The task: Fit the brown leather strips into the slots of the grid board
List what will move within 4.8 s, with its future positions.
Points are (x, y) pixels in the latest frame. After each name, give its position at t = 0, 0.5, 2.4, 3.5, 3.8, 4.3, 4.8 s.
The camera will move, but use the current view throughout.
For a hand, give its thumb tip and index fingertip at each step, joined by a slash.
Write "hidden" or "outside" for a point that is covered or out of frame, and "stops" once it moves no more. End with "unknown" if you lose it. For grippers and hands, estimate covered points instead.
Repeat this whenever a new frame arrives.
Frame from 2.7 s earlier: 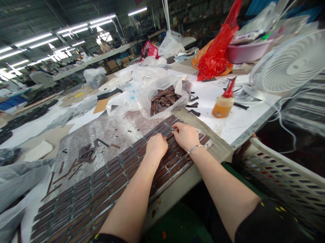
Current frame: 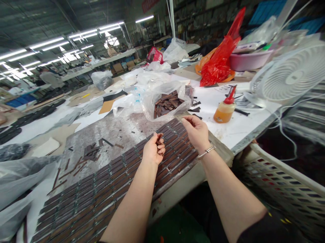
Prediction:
brown leather strip: hidden hidden (185, 125) (180, 131) stops
right hand: (185, 120)/(183, 119) (179, 133)/(180, 128) (190, 121)/(189, 126) (182, 127)/(185, 130) (181, 127)/(184, 131) (182, 128)/(184, 131) (184, 127)/(186, 129)

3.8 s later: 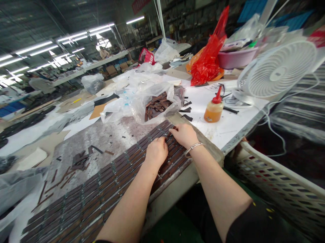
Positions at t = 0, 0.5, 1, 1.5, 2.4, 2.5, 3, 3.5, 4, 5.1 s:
bunch of brown leather strips: hidden hidden hidden hidden hidden (147, 145) (126, 188) (134, 183) (128, 186) hidden
left hand: (164, 142)/(166, 139) (166, 144)/(169, 136) (166, 143)/(169, 137) (166, 143)/(170, 137) (157, 135)/(158, 130) (150, 135)/(152, 133) (131, 174)/(133, 166) (136, 174)/(135, 160) (132, 176)/(133, 167) (123, 169)/(126, 172)
right hand: (171, 129)/(174, 133) (172, 130)/(174, 133) (174, 129)/(177, 131) (175, 129)/(177, 131) (184, 120)/(179, 118) (188, 115)/(184, 111) (137, 158)/(133, 157) (132, 173)/(130, 172) (131, 166)/(136, 164) (133, 162)/(134, 154)

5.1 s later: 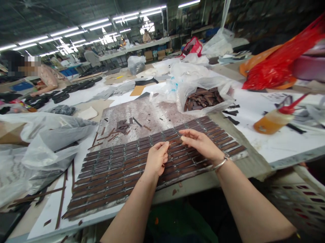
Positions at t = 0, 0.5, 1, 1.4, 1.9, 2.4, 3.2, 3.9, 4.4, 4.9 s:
bunch of brown leather strips: hidden hidden hidden hidden hidden hidden hidden hidden (147, 162) (132, 175)
brown leather strip: (175, 141) (182, 138) (195, 133) (196, 132) (198, 131) (198, 131) (201, 131) hidden hidden hidden
right hand: (182, 140)/(179, 135) (188, 134)/(187, 137) (202, 129)/(202, 131) (201, 128)/(201, 132) (201, 128)/(201, 131) (202, 128)/(204, 130) (212, 125)/(210, 123) (196, 128)/(194, 133) unknown

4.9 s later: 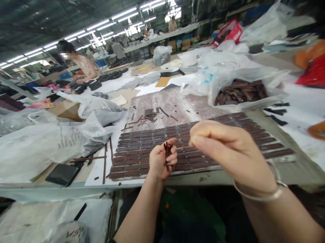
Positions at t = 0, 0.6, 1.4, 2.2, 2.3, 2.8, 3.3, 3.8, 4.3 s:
bunch of brown leather strips: (168, 154) (159, 156) hidden hidden hidden hidden hidden (138, 144) hidden
brown leather strip: hidden (163, 144) (157, 138) (159, 140) (159, 140) (158, 140) (151, 140) hidden hidden
left hand: (167, 146)/(175, 142) (162, 144)/(166, 147) (151, 138)/(152, 139) (153, 141)/(153, 142) (153, 141)/(153, 142) (153, 141)/(153, 142) (135, 133)/(140, 134) (140, 139)/(143, 134) (140, 140)/(144, 140)
right hand: (196, 146)/(195, 152) (165, 143)/(164, 145) (163, 137)/(165, 139) (164, 138)/(166, 140) (164, 138)/(166, 140) (164, 138)/(166, 140) (161, 140)/(155, 139) (151, 138)/(148, 135) (142, 136)/(142, 138)

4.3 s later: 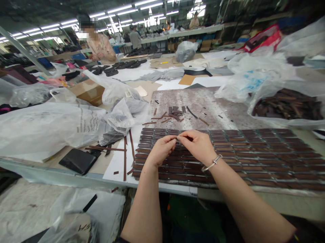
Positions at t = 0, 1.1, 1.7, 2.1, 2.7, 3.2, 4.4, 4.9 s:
brown leather strip: (177, 138) (173, 143) stops
left hand: (176, 141)/(179, 141) (165, 140)/(165, 143) (166, 144)/(170, 141) (167, 145)/(170, 144) stops
right hand: (179, 137)/(178, 139) (180, 141)/(181, 144) (180, 142)/(181, 144) (181, 142)/(182, 144) (178, 145)/(174, 145) (179, 145)/(174, 146) (181, 145)/(173, 145) (182, 145)/(175, 145)

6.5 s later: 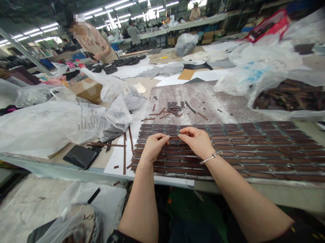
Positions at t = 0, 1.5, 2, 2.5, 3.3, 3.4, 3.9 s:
bunch of brown leather strips: hidden hidden (151, 141) (158, 143) hidden hidden hidden
brown leather strip: (174, 138) (171, 143) (165, 143) hidden hidden hidden hidden
left hand: (170, 137)/(169, 142) (165, 140)/(164, 143) (152, 133)/(157, 133) (162, 140)/(162, 130) (156, 139)/(155, 144) (154, 140)/(154, 144) (150, 138)/(150, 141)
right hand: (180, 135)/(180, 133) (180, 142)/(178, 141) (175, 144)/(167, 143) (170, 137)/(168, 133) (166, 138)/(167, 142) (164, 140)/(165, 144) (161, 140)/(164, 143)

